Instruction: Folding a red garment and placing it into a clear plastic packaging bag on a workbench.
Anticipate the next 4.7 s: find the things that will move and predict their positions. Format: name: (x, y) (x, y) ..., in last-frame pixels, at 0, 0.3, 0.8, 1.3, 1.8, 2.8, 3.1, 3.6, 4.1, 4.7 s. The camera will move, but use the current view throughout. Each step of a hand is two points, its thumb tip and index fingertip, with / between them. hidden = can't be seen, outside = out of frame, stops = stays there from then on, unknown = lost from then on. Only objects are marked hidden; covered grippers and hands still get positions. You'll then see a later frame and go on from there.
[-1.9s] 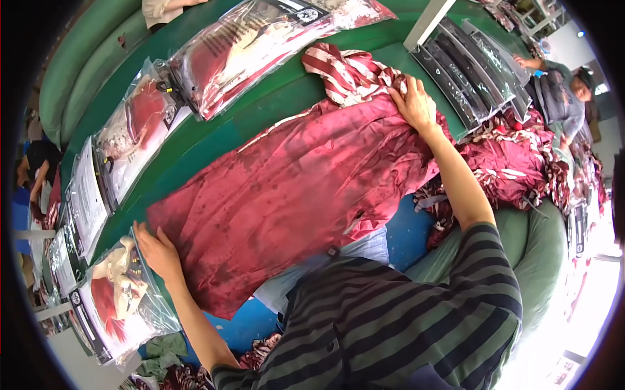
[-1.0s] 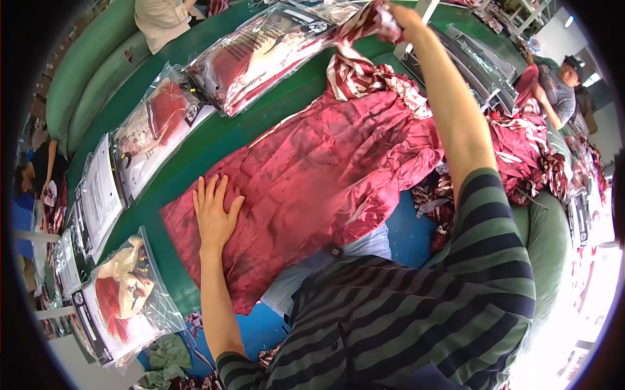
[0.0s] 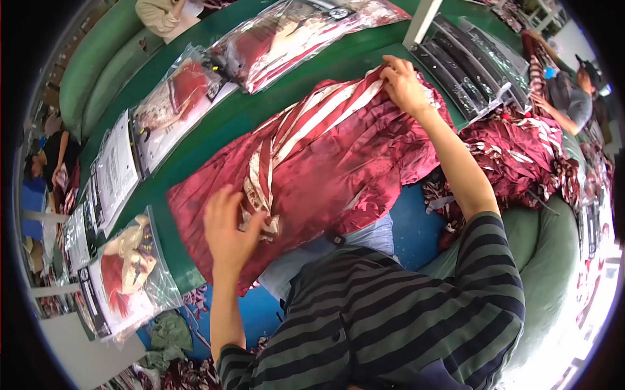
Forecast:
red and white striped clown costume: (312, 166) (305, 169) (303, 175) (305, 175) (290, 186) (286, 196) (281, 186) (274, 157) (277, 172) (305, 165)
left hand: (245, 206)/(231, 192) (217, 198)/(217, 197) (240, 223)/(237, 214) (173, 229)/(178, 223) (203, 202)/(197, 196) (193, 224)/(193, 218) (173, 211)/(173, 199) (149, 169)/(151, 161) (156, 212)/(150, 200) (206, 189)/(213, 177)
right hand: (388, 82)/(382, 74) (395, 79)/(392, 72) (397, 81)/(388, 70) (386, 131)/(377, 116) (336, 97)/(337, 77) (382, 108)/(372, 105) (387, 98)/(373, 99) (351, 43)/(339, 37) (376, 76)/(372, 71) (387, 74)/(378, 64)

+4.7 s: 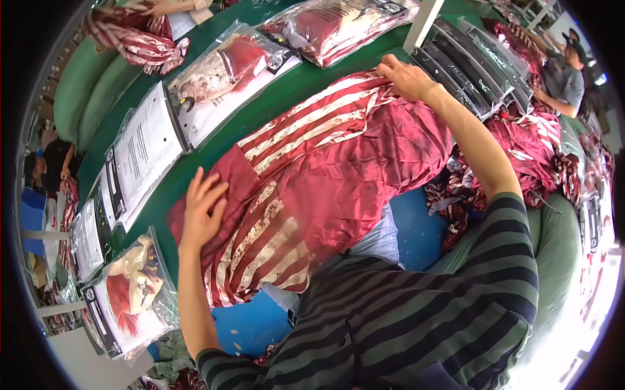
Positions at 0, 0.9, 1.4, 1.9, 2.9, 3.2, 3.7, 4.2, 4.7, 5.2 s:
red and white striped clown costume: (317, 175) (278, 207) (288, 193) (291, 185) (283, 175) (279, 184) (288, 164) (270, 209) (291, 183) (307, 172)
left hand: (219, 200)/(226, 188) (233, 316)/(228, 309) (170, 232)/(177, 235) (169, 191)/(163, 191) (282, 287)/(263, 296) (256, 280)/(255, 276) (262, 275)/(258, 271) (160, 367)/(155, 369) (327, 216)/(330, 208) (253, 255)/(245, 250)
right hand: (394, 83)/(384, 74) (293, 131)/(276, 128) (333, 75)/(347, 69) (360, 70)/(377, 63) (322, 65)/(319, 53) (317, 102)/(312, 89) (316, 152)/(305, 142) (323, 154)/(312, 143) (322, 69)/(280, 74) (395, 31)/(373, 37)

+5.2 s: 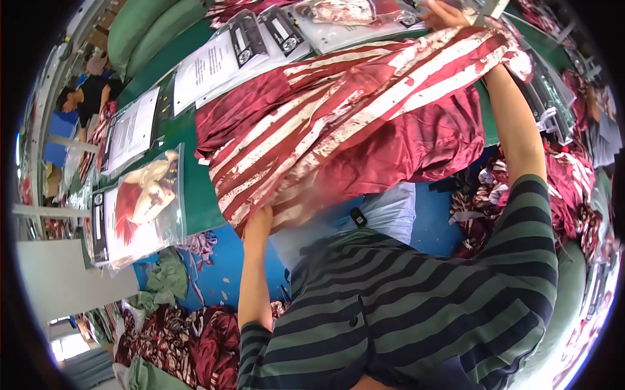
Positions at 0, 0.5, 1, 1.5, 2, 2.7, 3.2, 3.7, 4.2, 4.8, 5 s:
red and white striped clown costume: (337, 127) (351, 128) (353, 121) (353, 125) (337, 130) (324, 126) (339, 124) (347, 120) (354, 128) (336, 131) (329, 131)
left hand: (264, 199)/(259, 193) (244, 206)/(235, 195) (216, 190)/(213, 182) (207, 206)/(212, 193) (209, 203)/(210, 187) (234, 229)/(234, 214) (232, 249)/(239, 248) (351, 199)/(342, 184) (358, 204)/(359, 198) (211, 146)/(211, 160) (228, 170)/(220, 159)
right hand: (446, 19)/(426, 20) (485, 127)/(485, 101) (486, 75)/(483, 63) (458, 89)/(461, 82) (453, 78)/(457, 75) (329, 138)/(319, 113) (333, 134)/(325, 110) (484, 162)/(478, 162) (482, 146)/(480, 145) (457, 84)/(450, 80) (435, 95)/(431, 84)

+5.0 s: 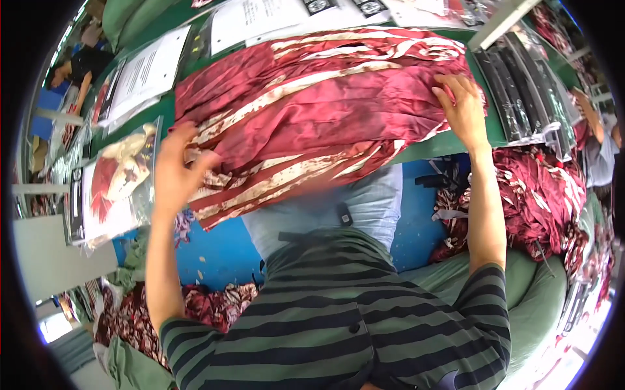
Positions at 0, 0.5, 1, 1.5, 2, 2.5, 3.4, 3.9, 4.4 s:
red and white striped clown costume: (317, 112) (301, 117) (301, 120) (307, 131) (329, 115) (353, 104) (324, 105) (308, 111) (310, 118)
left hand: (203, 147)/(197, 135) (169, 157)/(180, 138) (200, 221)/(212, 205) (139, 178)/(145, 165) (173, 108)/(173, 103) (292, 77)/(295, 58) (241, 118)/(238, 122) (302, 82)/(299, 53) (334, 98)/(335, 93)
right hand: (437, 89)/(435, 76) (379, 105)/(369, 89) (417, 139)/(393, 118) (438, 147)/(428, 146) (416, 95)/(420, 86) (418, 80)/(423, 64) (461, 72)/(466, 84) (358, 61)/(364, 46) (375, 75)/(383, 72)

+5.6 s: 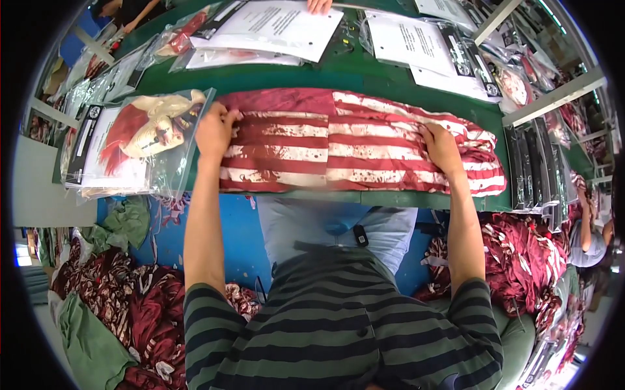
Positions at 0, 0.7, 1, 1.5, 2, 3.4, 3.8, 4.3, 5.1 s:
red and white striped clown costume: (352, 144) (355, 147) (374, 141) (455, 157) (442, 164) (490, 65) (362, 119) (359, 130) (367, 139)
left hand: (230, 110)/(222, 114) (219, 142)/(211, 149) (196, 122)/(206, 119) (481, 51)/(483, 59) (480, 148)/(472, 151) outside (354, 198)/(366, 187) (376, 232)/(389, 225) (282, 126)/(279, 132)
right hand: (425, 132)/(427, 125) (368, 138)/(367, 110) (356, 139)/(357, 115) (359, 162)/(356, 138) (339, 163)/(333, 152) (488, 62)/(484, 51) (425, 138)/(417, 131) (456, 144)/(439, 124) (329, 55)/(339, 56)

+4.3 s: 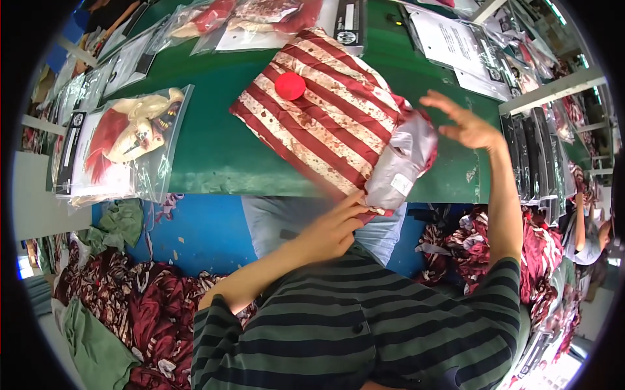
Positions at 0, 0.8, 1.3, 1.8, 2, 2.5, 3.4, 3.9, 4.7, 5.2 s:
red and white striped clown costume: (332, 119) (339, 130) (332, 134) (332, 134) (334, 136) (356, 196) (356, 196) (356, 196) (356, 196) (361, 194)
clown mask in a clear plastic bag: (132, 136) (132, 136) (132, 136) (132, 130) (125, 129) (335, 14) (366, 134) (366, 140) (363, 141) (373, 138)
left hand: (351, 229)/(365, 223) (249, 121)/(248, 127) (184, 139)/(177, 129) (176, 123)/(165, 109) (156, 108)/(154, 109) (202, 21)/(194, 7) (298, 116)/(299, 118) (304, 126)/(305, 126) (254, 127)/(267, 113) (294, 129)/(309, 127)
right hand: (442, 131)/(422, 109) (298, 41)/(311, 41) (294, 58)/(298, 47) (287, 52)/(288, 43) (274, 66)/(273, 64) (529, 71)/(466, 14) (351, 51)/(368, 16) (312, 103)/(326, 72) (313, 102)/(322, 70) (323, 98)/(334, 72)

